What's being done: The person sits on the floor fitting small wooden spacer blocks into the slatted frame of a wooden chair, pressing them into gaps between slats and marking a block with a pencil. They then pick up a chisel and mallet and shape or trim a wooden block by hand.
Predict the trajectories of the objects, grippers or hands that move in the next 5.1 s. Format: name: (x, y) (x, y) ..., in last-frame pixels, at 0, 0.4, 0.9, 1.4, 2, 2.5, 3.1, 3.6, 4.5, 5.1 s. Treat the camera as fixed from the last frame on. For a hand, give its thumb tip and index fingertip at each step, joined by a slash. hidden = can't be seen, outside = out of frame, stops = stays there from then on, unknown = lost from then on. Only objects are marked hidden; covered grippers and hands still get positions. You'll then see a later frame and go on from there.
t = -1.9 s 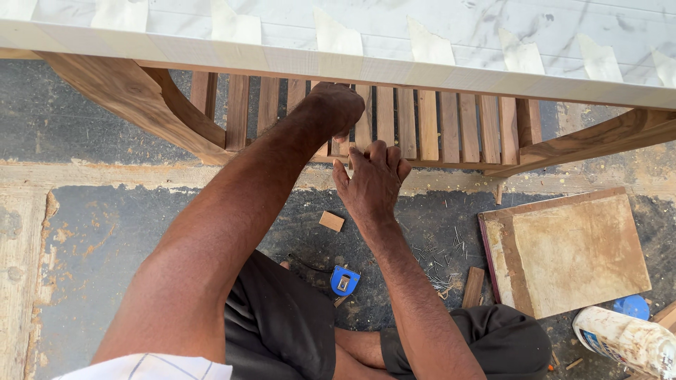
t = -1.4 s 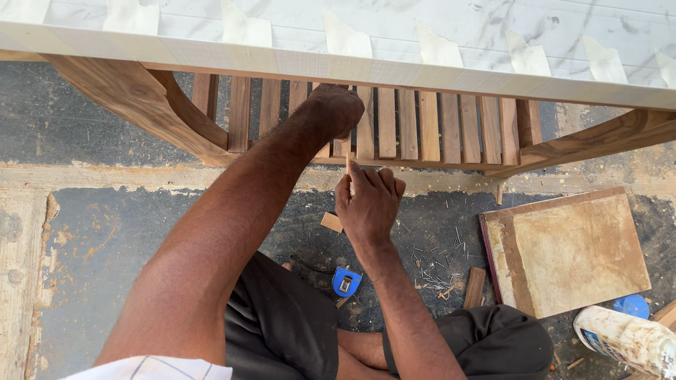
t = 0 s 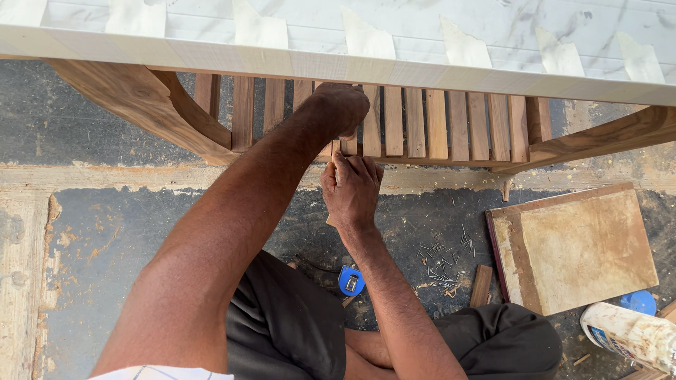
thin wooden spacer strip: (336, 150) (337, 150) (337, 154) (340, 152) (338, 155) (313, 153) (313, 152) hidden hidden hidden
right hand: (332, 165)/(337, 154) (332, 164)/(337, 153) (318, 180)/(316, 156) (323, 166)/(338, 149) (334, 173)/(336, 157) (307, 169)/(315, 154) (307, 161)/(313, 150) (307, 163)/(312, 151) (314, 166)/(316, 151) (313, 164)/(315, 148)

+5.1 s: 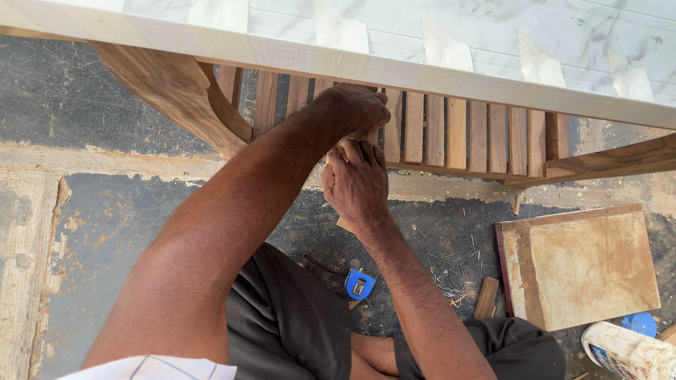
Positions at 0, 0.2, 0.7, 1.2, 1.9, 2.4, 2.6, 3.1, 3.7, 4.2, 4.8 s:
thin wooden spacer strip: hidden hidden (330, 152) (331, 152) (316, 160) (302, 157) (304, 157) (303, 156) (309, 146) (312, 144) (311, 152)
brown wooden slat: (323, 88) (323, 88) (323, 88) (321, 120) (322, 119) (324, 120) (323, 121) (324, 118) stops
brown wooden slat: (297, 96) (297, 96) (297, 96) (297, 96) hidden hidden hidden hidden (296, 109) stops
left hand: (356, 139)/(371, 129) (358, 141)/(376, 127) (325, 110)/(330, 108) (313, 127)/(315, 121) (317, 133)/(325, 120) (317, 129)/(325, 119) (310, 136)/(326, 127) (314, 133)/(329, 126) (289, 108)/(285, 106) (307, 108)/(310, 100) (308, 107)/(311, 99)
right hand: (328, 166)/(331, 149) (328, 164)/(331, 148) (335, 169)/(334, 145) (334, 165)/(336, 144) (314, 174)/(322, 153) (298, 159)/(308, 142) (297, 162)/(311, 141) (302, 163)/(312, 139) (309, 165)/(314, 142) (313, 158)/(316, 137) (305, 170)/(309, 152)

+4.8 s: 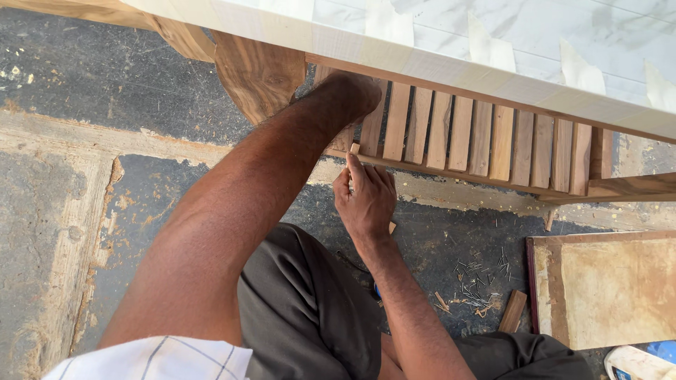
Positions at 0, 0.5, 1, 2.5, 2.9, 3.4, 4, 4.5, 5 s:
thin wooden spacer strip: (353, 154) (343, 154) (333, 155) (394, 238) (400, 242) (419, 260) (411, 258) (409, 257) (418, 254)
small rectangular wooden block: (391, 227) (391, 227) (391, 227) (391, 227) (391, 227) (391, 227) (423, 263) (421, 263) (426, 260)
brown wooden slat: (346, 114) (347, 115) (347, 116) (350, 129) stops
left hand: (351, 110)/(354, 102) (348, 113)/(351, 103) (349, 116)/(353, 105) (330, 120)/(331, 116) (365, 220)/(382, 204) (393, 254)/(388, 253) (401, 259)/(400, 243) (398, 250)/(403, 241) (411, 244)/(415, 236)
right hand: (345, 171)/(350, 154) (323, 159)/(322, 160) (326, 164)/(337, 148) (399, 243)/(400, 235) (409, 247)/(405, 240) (428, 267)/(422, 266) (408, 271)/(414, 265) (404, 273)/(416, 263) (413, 266)/(423, 262)

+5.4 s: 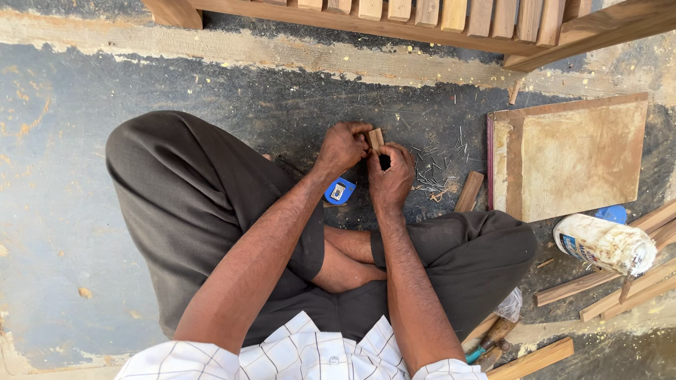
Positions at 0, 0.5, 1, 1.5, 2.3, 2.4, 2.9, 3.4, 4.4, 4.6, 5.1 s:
left hand: (368, 136)/(375, 121) (366, 137)/(375, 122) (377, 135)/(367, 123) (373, 133)/(368, 135) (376, 149)/(370, 139) (375, 148)/(370, 139) (375, 147)/(371, 138) (361, 152)/(363, 130) (369, 134)/(371, 122) (370, 135)/(369, 126) (362, 128)/(366, 118)

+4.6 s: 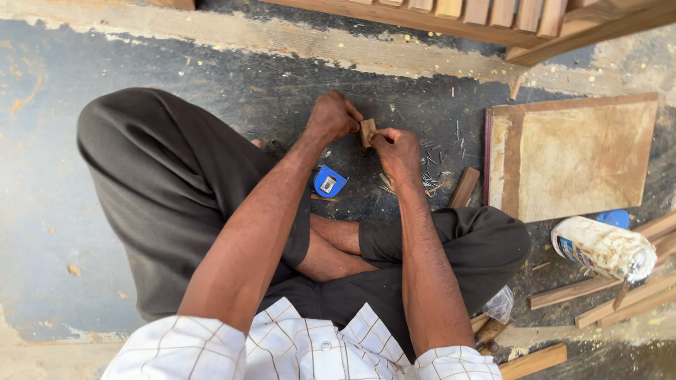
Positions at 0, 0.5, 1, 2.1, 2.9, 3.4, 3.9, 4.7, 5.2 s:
thin wooden spacer strip: (371, 131) (371, 131) (370, 128) (333, 144) (308, 136) (325, 140) (345, 142) (342, 146) (340, 146)
small rectangular wooden block: (367, 132) (367, 133) (367, 129) (337, 143) (318, 138) (331, 140) (347, 142) stops
blue pencil: hidden hidden hidden hidden hidden hidden (495, 162) (390, 139) (387, 162)
left hand: (366, 126)/(366, 118) (357, 119)/(362, 109) (367, 129)/(362, 124) (327, 140)/(324, 144) (308, 132)/(302, 137) (318, 135)/(316, 139) (341, 138)/(338, 142) (335, 142)/(332, 146) (332, 142)/(329, 146)
right hand: (371, 135)/(371, 132) (371, 135)/(371, 133) (373, 135)/(372, 132) (505, 241)/(509, 234) (487, 280)/(478, 299) (467, 251)/(467, 274) (464, 169)/(470, 155) (384, 154)/(377, 138) (383, 177)/(374, 160)

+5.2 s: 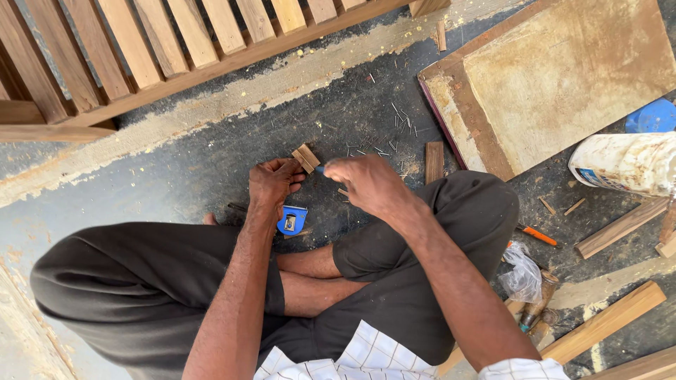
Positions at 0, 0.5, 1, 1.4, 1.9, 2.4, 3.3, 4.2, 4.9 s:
thin wooden spacer strip: (304, 160) (261, 165) (213, 170) hidden hidden hidden hidden hidden hidden
small rectangular wooden block: (307, 157) (307, 154) (317, 166) (346, 107) hidden hidden hidden hidden hidden
blue pencil: (325, 170) (569, 237) (457, 326) stops
chisel with wooden handle and teal band: (531, 315) (531, 315) (531, 315) (531, 315) (523, 328) (536, 307) (537, 241) hidden (532, 136)
wooden-handled hammer: outside outside outside outside outside outside outside (520, 353) outside
left hand: (295, 160)/(298, 164) (265, 153)/(257, 161) (328, 167)/(309, 143) (349, 112)/(362, 95) (472, 150)/(467, 155) (465, 156)/(463, 158) (460, 155)/(458, 154) unknown
right hand: (342, 180)/(324, 168) (545, 224)/(549, 221) (464, 322)/(478, 317) (447, 333)/(481, 322) (421, 269)/(457, 246) (536, 330)/(536, 323) (537, 278)/(531, 269) (497, 361)/(513, 367) outside

